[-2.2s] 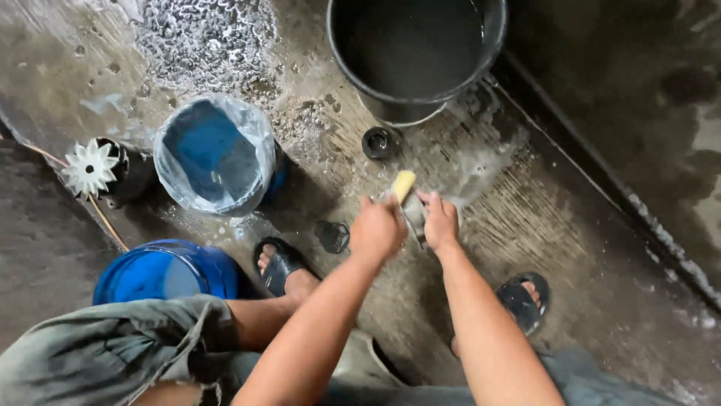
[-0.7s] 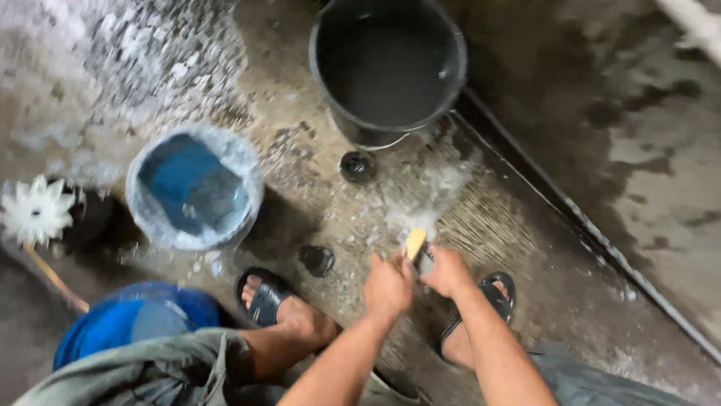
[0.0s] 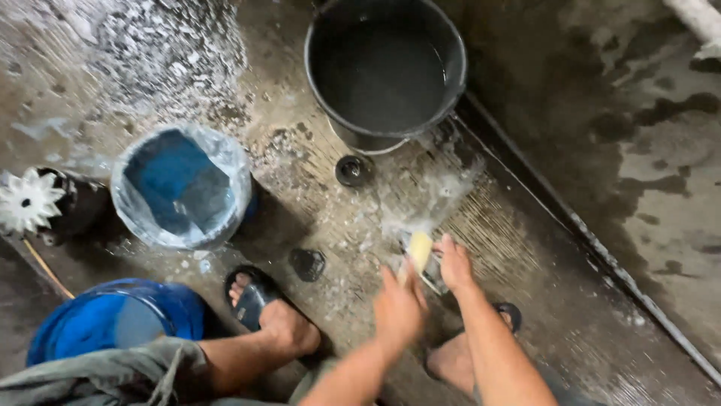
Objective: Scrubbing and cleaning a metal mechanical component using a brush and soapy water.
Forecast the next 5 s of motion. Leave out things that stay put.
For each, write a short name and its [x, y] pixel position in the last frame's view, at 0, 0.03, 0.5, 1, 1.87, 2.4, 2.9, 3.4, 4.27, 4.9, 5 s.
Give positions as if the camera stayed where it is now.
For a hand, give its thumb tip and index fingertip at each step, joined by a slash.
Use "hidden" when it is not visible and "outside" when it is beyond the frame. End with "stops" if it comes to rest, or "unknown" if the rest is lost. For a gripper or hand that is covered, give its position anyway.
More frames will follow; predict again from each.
yellow wire brush: [417, 255] [405, 240] [399, 234] [390, 221] [367, 253] [359, 217] [360, 213] [363, 254] [363, 231] [408, 254] [413, 251]
round metal housing component: [431, 271] [428, 265] [424, 264] [416, 247] [381, 255] [378, 246] [374, 241] [379, 249] [382, 239] [421, 251] [418, 253]
left hand: [413, 274]/[404, 262] [408, 261]/[397, 254] [408, 256]/[399, 246] [389, 235]/[389, 234] [371, 268]/[364, 258] [365, 238]/[359, 226] [363, 236]/[356, 232] [363, 264]/[355, 266] [363, 251]/[354, 256] [401, 281]/[405, 260] [409, 278]/[409, 259]
right hand: [445, 233]/[425, 242] [444, 234]/[426, 242] [435, 240]/[427, 243] [406, 252]/[411, 235] [385, 263]/[386, 240] [389, 263]/[381, 231] [387, 260]/[378, 228] [387, 255]/[381, 231] [387, 253]/[382, 228] [434, 242]/[430, 228] [433, 243]/[429, 230]

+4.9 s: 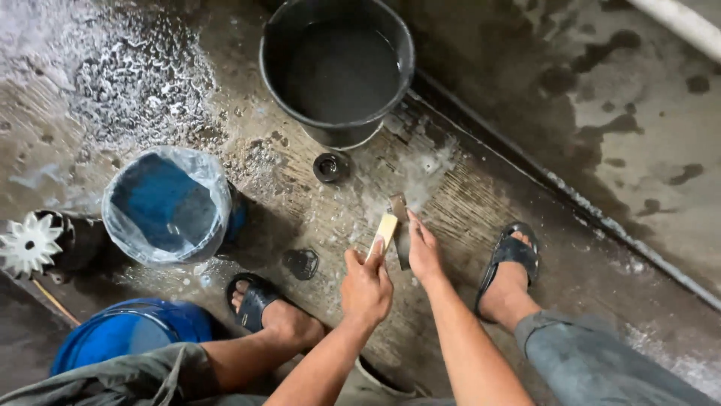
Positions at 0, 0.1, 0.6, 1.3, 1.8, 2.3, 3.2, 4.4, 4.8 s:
yellow wire brush: [383, 235] [388, 231] [394, 203] [429, 248] [422, 206] [421, 191] [404, 234] [386, 216] [378, 212]
round metal housing component: [402, 232] [400, 235] [401, 231] [409, 228] [414, 226] [423, 218] [414, 232] [395, 237] [390, 236]
left hand: [380, 261]/[382, 242] [387, 257]/[387, 239] [396, 220]/[390, 217] [428, 272]/[420, 252] [427, 237]/[424, 217] [427, 224]/[421, 201] [407, 262]/[402, 238] [391, 234]/[381, 224] [384, 232]/[374, 221]
right hand: [412, 221]/[407, 209] [412, 223]/[407, 212] [404, 228]/[400, 216] [426, 208]/[411, 203] [424, 214]/[414, 212] [426, 208]/[422, 214] [424, 235]/[414, 228] [411, 233]/[403, 228] [407, 235]/[401, 231]

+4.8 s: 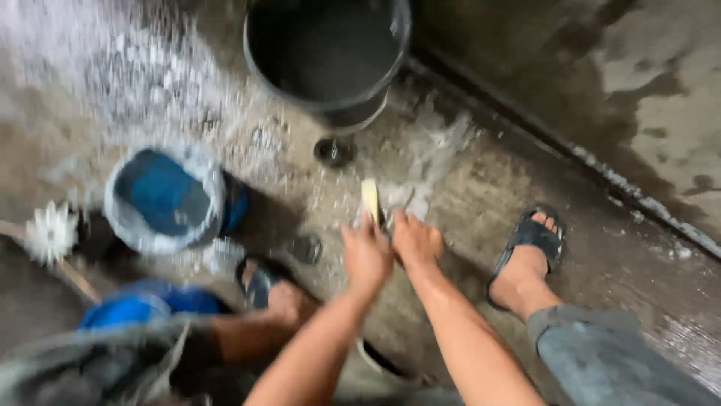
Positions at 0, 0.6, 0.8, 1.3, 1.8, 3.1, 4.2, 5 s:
yellow wire brush: [370, 201] [374, 218] [353, 196] [359, 195] [392, 222] [392, 219] [393, 231] [391, 184]
round metal housing component: [386, 226] [387, 228] [379, 217] [388, 226] [403, 217] [406, 228] [403, 220] [409, 212]
left hand: [375, 222]/[366, 210] [379, 239]/[370, 226] [367, 219]/[358, 210] [374, 219]/[366, 209] [393, 244]/[388, 226] [398, 238]/[391, 220] [393, 249]/[390, 231] [392, 198]/[387, 185]
right hand: [403, 224]/[399, 219] [399, 226]/[394, 220] [399, 225]/[395, 222] [403, 223]/[400, 219] [417, 222]/[405, 212] [420, 218]/[412, 220] [420, 219]/[409, 218] [408, 189]/[411, 185]

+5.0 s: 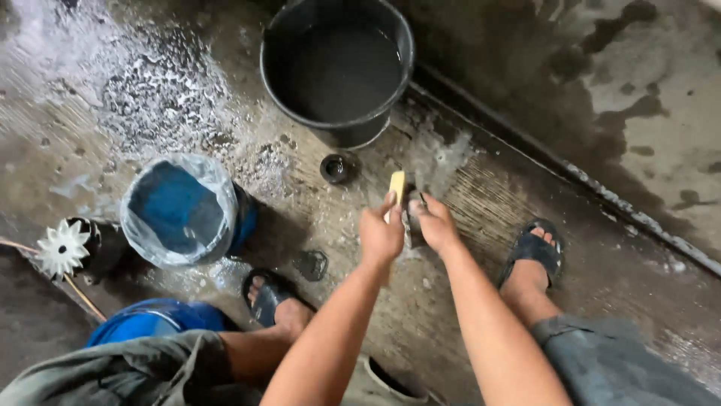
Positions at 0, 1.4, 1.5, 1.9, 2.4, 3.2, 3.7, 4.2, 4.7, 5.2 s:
yellow wire brush: [395, 192] [358, 208] [367, 225] [359, 232] [349, 206] [363, 203] [349, 193] [332, 182] stops
round metal housing component: [412, 220] [382, 222] [386, 225] [385, 229] [384, 220] [393, 210] [390, 194] [399, 177] [416, 169] [400, 193]
left hand: [396, 205]/[392, 193] [362, 222]/[361, 219] [373, 238]/[368, 225] [366, 241]/[362, 234] [362, 230]/[359, 221] [375, 225]/[373, 210] [354, 112]/[352, 84] [373, 83]/[373, 100] [418, 162]/[416, 135] [387, 170]/[387, 152]
right hand: [412, 197]/[415, 193] [387, 208]/[380, 216] [390, 210]/[384, 217] [387, 214]/[391, 220] [391, 206]/[392, 215] [402, 185]/[399, 203] [399, 190]/[409, 192] [413, 158]/[414, 165] [424, 145]/[413, 153] [390, 206]/[402, 185]

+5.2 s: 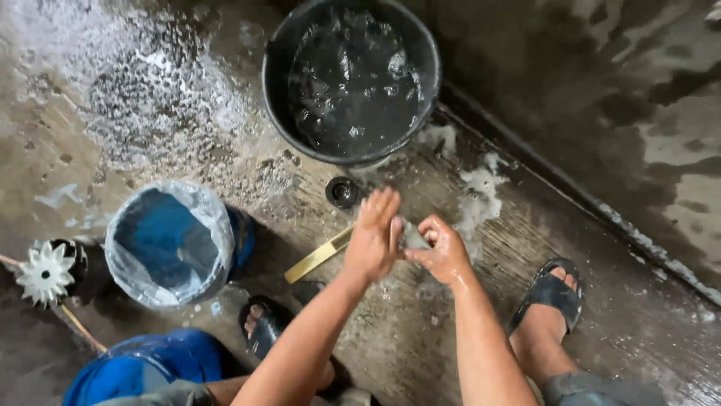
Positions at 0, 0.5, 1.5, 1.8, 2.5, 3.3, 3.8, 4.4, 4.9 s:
yellow wire brush: [322, 254] [322, 254] [322, 254] [322, 254] [331, 264] [184, 239] [139, 277] [220, 306] [398, 312]
round metal housing component: [412, 236] [405, 225] [416, 215] [420, 226] [431, 246] [422, 254] [402, 272] [413, 274] [427, 269]
left hand: [400, 221]/[401, 197] [394, 139]/[389, 130] [371, 127]/[354, 131] [404, 116]/[406, 139] [327, 273]/[326, 263] [173, 240]/[177, 237] [132, 293]/[141, 291] [236, 322]/[229, 293] [408, 319]/[405, 293]
right hand: [400, 250]/[415, 225] [394, 246]/[410, 210] [405, 220]/[420, 204] [416, 228]/[436, 210] [428, 267]/[454, 238] [425, 235]/[436, 241] [403, 255]/[415, 260] [429, 252]/[416, 256] [441, 241]/[432, 255]

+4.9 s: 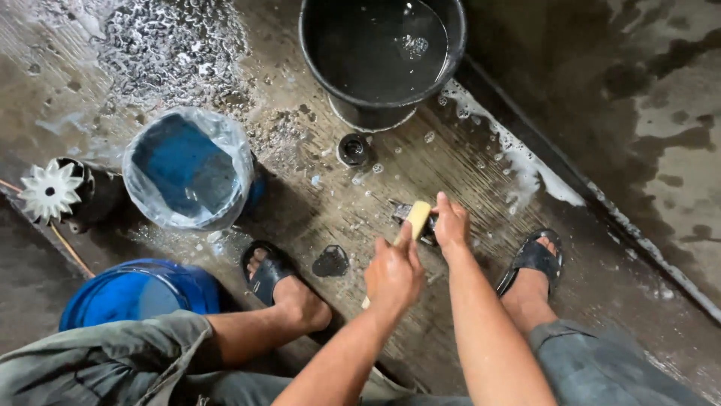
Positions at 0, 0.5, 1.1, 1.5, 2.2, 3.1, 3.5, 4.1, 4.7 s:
yellow wire brush: [415, 223] [410, 220] [401, 206] [345, 188] [362, 217] [389, 208] [396, 197] [400, 156] [405, 184]
round metal housing component: [426, 224] [421, 224] [425, 227] [409, 222] [439, 196] [428, 210] [425, 206] [427, 204] [429, 198]
left hand: [415, 248]/[411, 229] [407, 247]/[402, 231] [414, 228]/[398, 216] [364, 203]/[346, 198] [369, 233]/[359, 224] [394, 227]/[390, 219] [395, 225]/[392, 215] [400, 185]/[399, 176] [403, 217]/[399, 206]
right hand: [442, 198]/[432, 212] [432, 188]/[421, 200] [425, 234]/[444, 209] [413, 240]/[425, 220] [440, 211]/[453, 186] [431, 224]/[441, 212] [427, 221]/[438, 211] stops

